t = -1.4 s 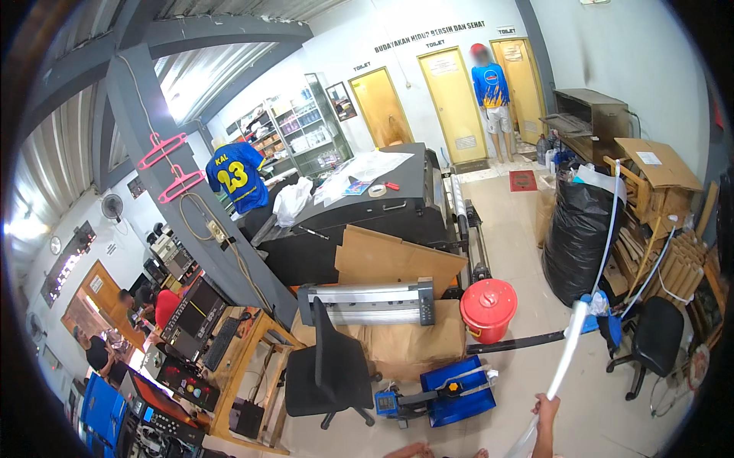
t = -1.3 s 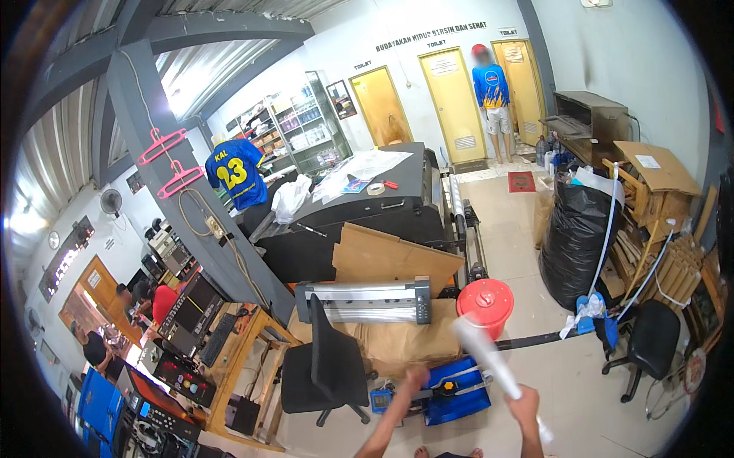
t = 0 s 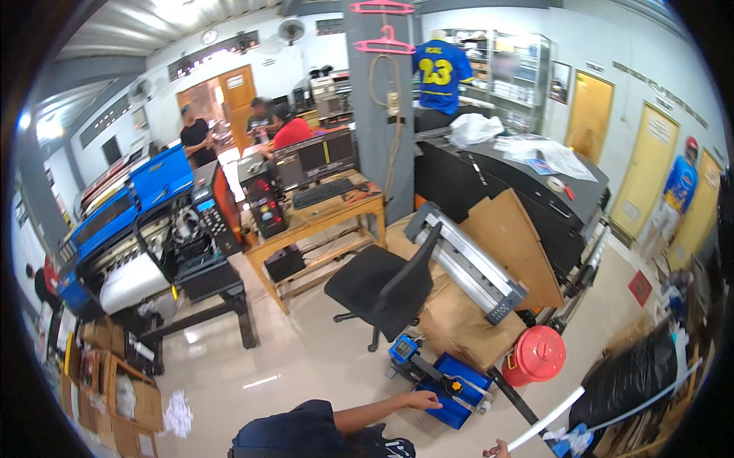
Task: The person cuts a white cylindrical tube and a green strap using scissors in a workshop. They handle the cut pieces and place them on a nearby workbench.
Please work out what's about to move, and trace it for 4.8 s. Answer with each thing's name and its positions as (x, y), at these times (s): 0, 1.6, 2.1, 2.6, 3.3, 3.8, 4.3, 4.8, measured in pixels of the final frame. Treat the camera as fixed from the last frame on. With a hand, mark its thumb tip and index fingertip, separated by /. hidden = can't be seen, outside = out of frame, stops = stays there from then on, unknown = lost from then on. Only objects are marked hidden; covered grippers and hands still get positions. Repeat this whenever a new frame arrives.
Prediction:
white cylindrical roll: (539, 426) hidden hidden hidden outside (575, 421) (642, 360) (643, 290)
black-handled scissors: hidden hidden hidden (217, 216) (432, 421) (539, 430) (639, 388) (641, 316)
left hand: (445, 404)/(440, 406) (164, 200)/(165, 195) (161, 188)/(158, 183) (222, 217)/(221, 213) (427, 420)/(436, 420) (535, 443)/(542, 435) (638, 385)/(631, 387) (649, 310)/(644, 311)

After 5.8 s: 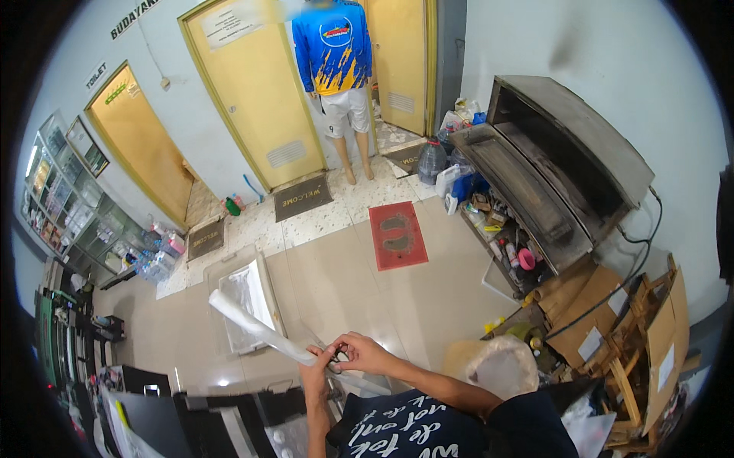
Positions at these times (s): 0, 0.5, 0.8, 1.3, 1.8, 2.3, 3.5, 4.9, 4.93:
white cylindrical roll: (281, 342) (325, 147) (350, 120) (404, 97) (422, 172) (376, 197) (372, 177) (392, 171) (394, 171)
black-handled scissors: (337, 356) (348, 167) (384, 143) (415, 121) (414, 178) (361, 189) (359, 171) (375, 157) (375, 156)
clear plastic sleeve: hidden hidden hidden (494, 139) (494, 139) (498, 138) (497, 139) (448, 145) (447, 145)
left hand: (332, 348)/(322, 355) (350, 164)/(342, 166) (366, 125)/(361, 132) (409, 95)/(411, 101) (450, 122)/(449, 121) (511, 122)/(509, 126) (502, 125)/(504, 127) (405, 133)/(405, 142) (403, 132)/(403, 142)
right hand: (337, 367)/(335, 347) (349, 178)/(356, 172) (380, 149)/(385, 151) (410, 125)/(419, 122) (410, 176)/(418, 183) (361, 184)/(354, 186) (362, 168)/(355, 170) (378, 153)/(374, 159) (379, 151)/(376, 158)

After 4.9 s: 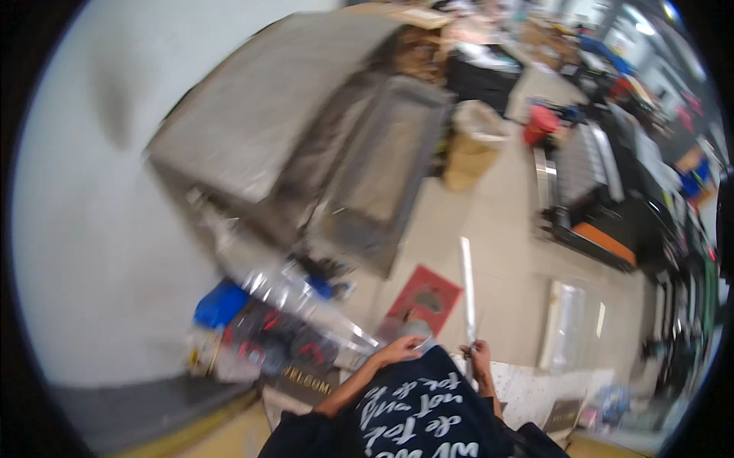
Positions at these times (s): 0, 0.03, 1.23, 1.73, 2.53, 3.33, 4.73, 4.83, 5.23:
white cylindrical roll: (469, 309) (478, 299) (502, 249) (515, 251) (516, 258) (520, 259) (486, 250) (486, 252) (531, 257)
black-handled scissors: (473, 345) (481, 339) (505, 282) (515, 275) (517, 291) (520, 285) (498, 286) (498, 288) (531, 284)
clear plastic sleeve: (327, 317) (334, 315) (435, 307) (447, 305) (465, 304) (465, 302) (461, 303) (459, 321) (470, 311)
left hand: (416, 352)/(420, 343) (426, 350)/(432, 338) (420, 331)/(418, 330) (381, 337)/(382, 340) (477, 283)/(466, 275) (475, 288)/(472, 282) (486, 304)/(472, 280) (489, 316)/(483, 298) (485, 296)/(480, 292)
right hand: (465, 350)/(473, 346) (469, 346)/(477, 340) (493, 292)/(501, 285) (505, 284)/(515, 278) (504, 296)/(513, 293) (511, 289)/(522, 290) (496, 301)/(506, 296) (495, 303)/(507, 296) (521, 298)/(534, 293)

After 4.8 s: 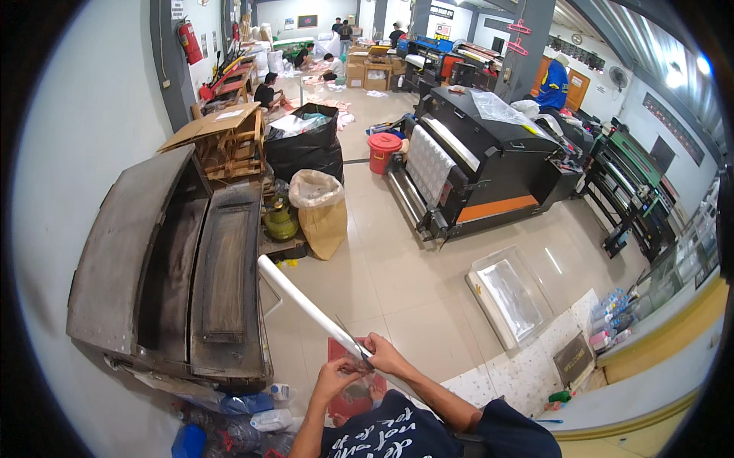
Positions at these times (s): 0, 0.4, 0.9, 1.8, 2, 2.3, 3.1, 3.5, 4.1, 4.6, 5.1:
white cylindrical roll: (326, 322) (371, 303) (350, 322) (331, 317) (336, 309) (332, 309) (411, 369) (418, 371) (414, 372) (415, 395) (373, 391)
black-handled scissors: (357, 345) (387, 326) (372, 342) (348, 335) (354, 332) (354, 333) (461, 370) (458, 373) (452, 373) (459, 385) (381, 381)
clear plastic sleeve: (354, 384) (357, 372) (339, 362) (333, 361) (336, 362) (332, 361) (293, 385) (294, 385) (295, 380) (308, 392) (313, 394)
left hand: (360, 373)/(350, 360) (340, 361)/(335, 358) (337, 354)/(318, 347) (337, 357)/(319, 351) (337, 360)/(324, 352) (319, 355)/(318, 354) (329, 367)/(318, 365) (322, 369)/(315, 369) (326, 370)/(320, 368) (343, 384)/(349, 389) (368, 387)/(375, 391)
right hand: (364, 358)/(370, 348) (384, 343)/(396, 332) (357, 354)/(371, 345) (336, 351)/(354, 343) (342, 351)/(358, 341) (345, 352)/(361, 340) (473, 384)/(474, 364) (480, 377)/(472, 359) (475, 378)/(465, 360) (477, 396)/(469, 385) (388, 393)/(395, 395)

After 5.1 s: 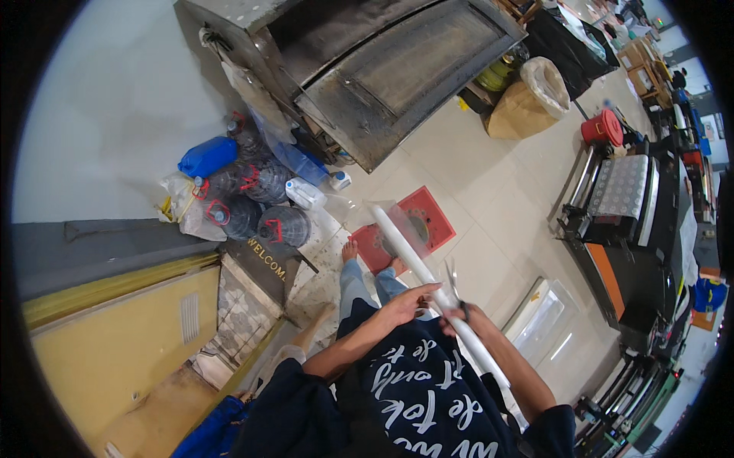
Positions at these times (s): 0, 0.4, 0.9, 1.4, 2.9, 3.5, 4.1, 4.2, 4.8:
white cylindrical roll: (434, 289) (396, 263) hidden hidden hidden hidden hidden hidden hidden
black-handled scissors: (456, 295) (441, 283) (314, 122) (246, 16) stops
clear plastic sleeve: (384, 229) (354, 227) (334, 225) (299, 227) (297, 221) (315, 202) (302, 227) (300, 228) (270, 212)
left hand: (432, 279)/(431, 287) (387, 240)/(395, 241) (337, 223)/(343, 218) (293, 212)/(305, 210) (293, 199)/(293, 199) (302, 200)/(307, 200) (287, 201)/(287, 203) (284, 200)/(284, 203) (272, 205)/(270, 209)
right hand: (447, 311)/(443, 313) (427, 277)/(444, 266) (318, 148)/(339, 116) outside (305, 224)/(318, 228) (315, 205)/(314, 191) (303, 236)/(316, 240) (313, 230)/(323, 240) (276, 252)/(261, 222)

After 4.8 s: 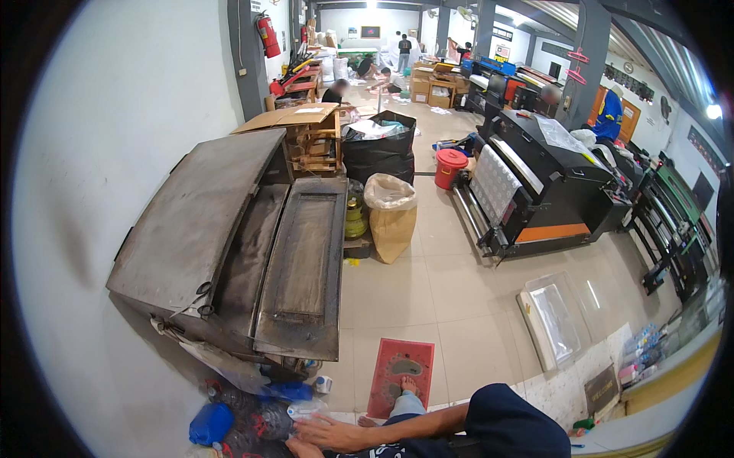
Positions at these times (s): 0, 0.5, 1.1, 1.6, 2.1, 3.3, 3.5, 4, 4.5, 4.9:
clear plastic sleeve: (298, 428) (322, 426) (323, 418) (323, 429) (305, 417) (307, 428) (308, 432) (315, 431) (295, 426) (296, 431)
left hand: (294, 427)/(295, 429) (299, 425)/(300, 429) (310, 420)/(311, 421) (304, 426)/(303, 427) (314, 426)/(310, 421) (304, 428)/(294, 427) (305, 430)/(291, 431) (309, 430)/(297, 427) (296, 428)/(290, 427) (290, 430)/(285, 430)
right hand: (326, 447)/(299, 434) (334, 426)/(333, 419) (330, 414)/(319, 401) (335, 426)/(342, 425) (304, 402)/(303, 406) (302, 422)/(305, 424) (313, 430)/(316, 432) (315, 424)/(311, 426) (300, 420)/(294, 423) (301, 428)/(295, 424)

